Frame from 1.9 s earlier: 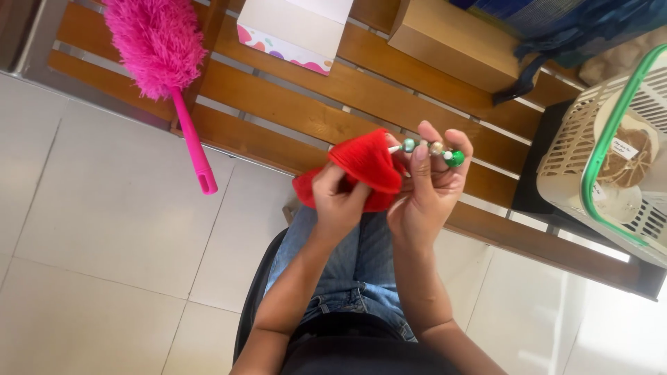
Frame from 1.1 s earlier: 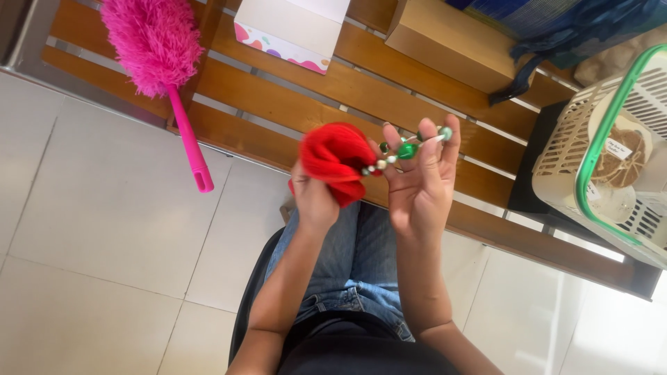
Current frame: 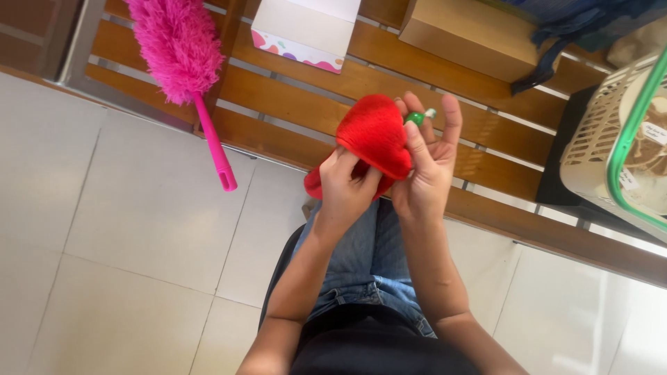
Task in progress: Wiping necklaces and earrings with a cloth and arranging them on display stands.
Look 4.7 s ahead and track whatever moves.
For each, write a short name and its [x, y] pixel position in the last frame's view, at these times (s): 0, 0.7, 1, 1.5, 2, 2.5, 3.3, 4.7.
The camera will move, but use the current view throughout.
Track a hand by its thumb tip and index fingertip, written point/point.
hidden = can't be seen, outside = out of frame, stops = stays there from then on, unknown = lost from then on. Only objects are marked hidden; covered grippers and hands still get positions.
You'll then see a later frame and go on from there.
red cloth: [373, 139] [385, 152] [378, 163] [337, 121] [390, 176] [377, 186] [384, 211] [345, 188]
green and white beaded necklace: [416, 119] [438, 130] [441, 137] [449, 141] [474, 148] [450, 165] [502, 202] [464, 214]
left hand: [381, 155]/[376, 138] [397, 161]/[393, 137] [397, 160]/[401, 144] [347, 162]/[326, 117] [405, 188]/[398, 140] [399, 187]/[406, 177] [421, 241]/[439, 197] [304, 168]/[349, 156]
right hand: [414, 128]/[445, 95] [450, 131]/[478, 108] [451, 138]/[478, 116] [509, 132]/[544, 103] [517, 145]/[544, 107] [481, 156]/[501, 117] [588, 193]/[620, 146] [554, 222]/[552, 178]

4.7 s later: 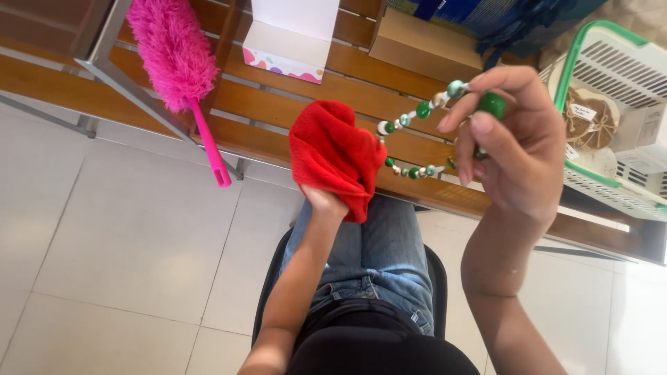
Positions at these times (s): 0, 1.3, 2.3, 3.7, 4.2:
red cloth: [336, 156] [341, 174] [358, 200] [332, 204] [359, 195]
green and white beaded necklace: [429, 130] [405, 126] [396, 174] [376, 183] [387, 168]
left hand: [300, 144]/[337, 126] [312, 150]/[328, 135] [399, 191]/[390, 162] [362, 187]/[325, 164] [383, 193]/[376, 173]
right hand: [488, 116]/[480, 89] [480, 68]/[475, 67] [382, 184]/[373, 170] [364, 189]/[361, 180] [383, 165]/[383, 155]

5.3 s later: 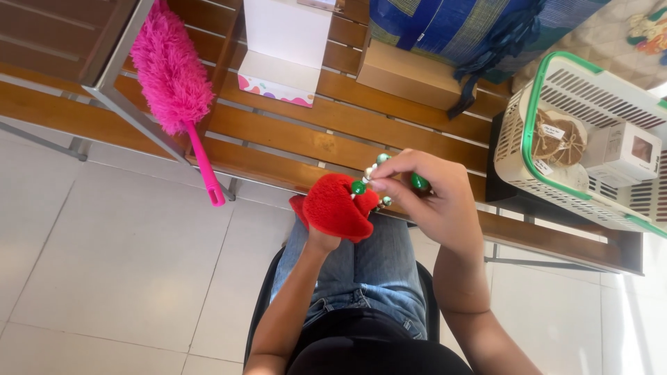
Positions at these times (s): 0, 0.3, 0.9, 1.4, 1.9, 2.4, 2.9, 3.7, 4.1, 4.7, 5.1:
red cloth: [336, 207] [344, 212] [341, 210] [347, 209] [329, 198] [347, 204] [364, 231] [366, 227] [357, 224] [350, 221] [349, 218]
green and white beaded necklace: [379, 180] [393, 183] [390, 180] [399, 172] [398, 169] [422, 156] [421, 166] [433, 164] [431, 167] [422, 166] [414, 172]
left hand: [351, 204]/[355, 189] [367, 205]/[369, 201] [359, 208]/[360, 188] [363, 198]/[362, 181] [347, 189]/[339, 172] [376, 210]/[365, 176] [404, 237]/[391, 197] [392, 219]/[391, 211] [386, 222]/[379, 217] [380, 220]/[374, 210] [376, 216]/[370, 208]
right hand: [377, 186]/[378, 175] [399, 186]/[401, 177] [403, 187]/[397, 176] [424, 178]/[417, 169] [428, 174]/[421, 165] [445, 147]/[447, 130] [426, 153]/[428, 139] [440, 161]/[444, 143] [445, 159]/[446, 147] [437, 159]/[441, 141] [435, 162]/[438, 146]

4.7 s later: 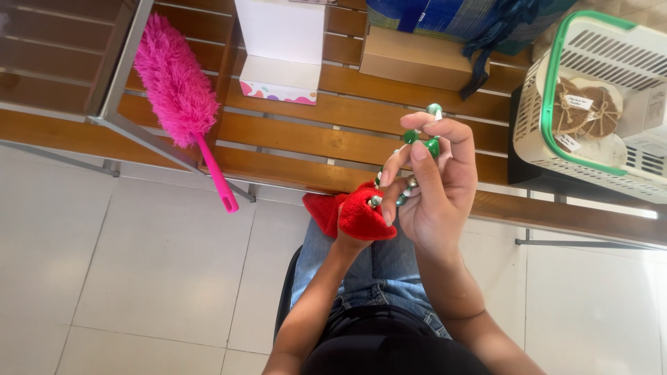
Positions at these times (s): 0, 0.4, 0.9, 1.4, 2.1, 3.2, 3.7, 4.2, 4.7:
red cloth: [356, 214] [355, 210] [345, 208] [342, 191] [359, 207] [345, 210] stops
green and white beaded necklace: [409, 156] [402, 163] [400, 173] [421, 163] [410, 174] [382, 192] [375, 193] [377, 192] [376, 177]
left hand: [387, 210]/[380, 201] [382, 206]/[375, 199] [364, 199]/[363, 185] [301, 181]/[322, 163] [358, 189]/[380, 183] [339, 197]/[347, 182] [337, 195]/[345, 182] [338, 198]/[343, 183] [339, 193]/[349, 181]
right hand: [425, 147]/[427, 128] [423, 151]/[424, 133] [425, 169]/[426, 153] [450, 154]/[449, 139] [449, 164]/[448, 150] [397, 194]/[392, 181] [392, 198]/[385, 187] [392, 196]/[384, 186] [410, 170]/[400, 156]

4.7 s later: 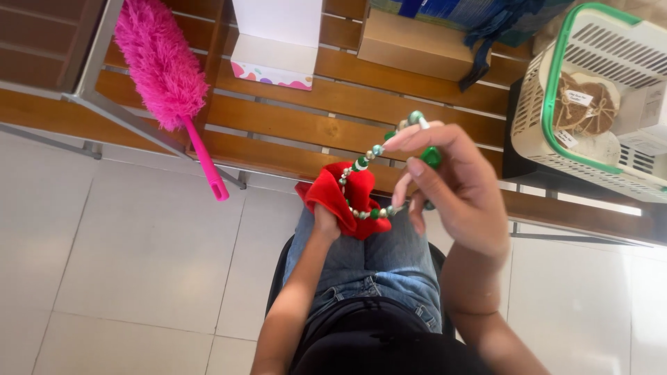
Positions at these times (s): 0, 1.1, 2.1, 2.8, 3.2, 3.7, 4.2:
green and white beaded necklace: [382, 170] [367, 132] [330, 120] [351, 90] [361, 52] [381, 62] [395, 87]
left hand: [337, 184]/[348, 172] [330, 195]/[342, 180] stops
right hand: [418, 163]/[409, 148] [376, 100]/[363, 83] [326, 90]/[312, 83] [354, 48]/[339, 41] outside [402, 5]/outside [423, 40]/[416, 34]

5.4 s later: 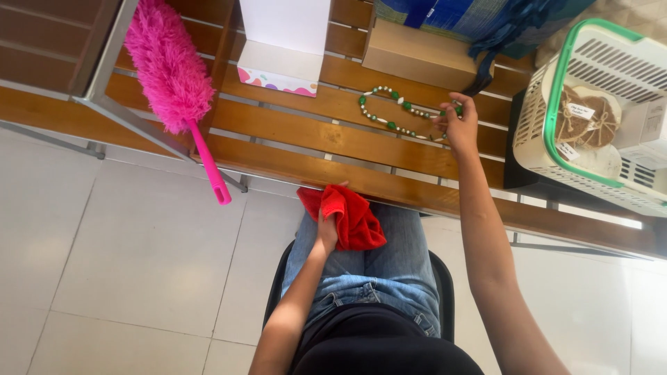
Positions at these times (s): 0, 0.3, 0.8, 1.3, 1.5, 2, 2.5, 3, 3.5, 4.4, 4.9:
right hand: [450, 106]/[451, 95] [453, 111]/[456, 100] [463, 113]/[467, 106] [469, 99]/[473, 92] [470, 108]/[475, 96] [457, 114]/[469, 95] [415, 105]/[418, 99] [418, 103]/[418, 91] [424, 113]/[428, 104] [393, 128]/[403, 109] [359, 181]/[360, 156]

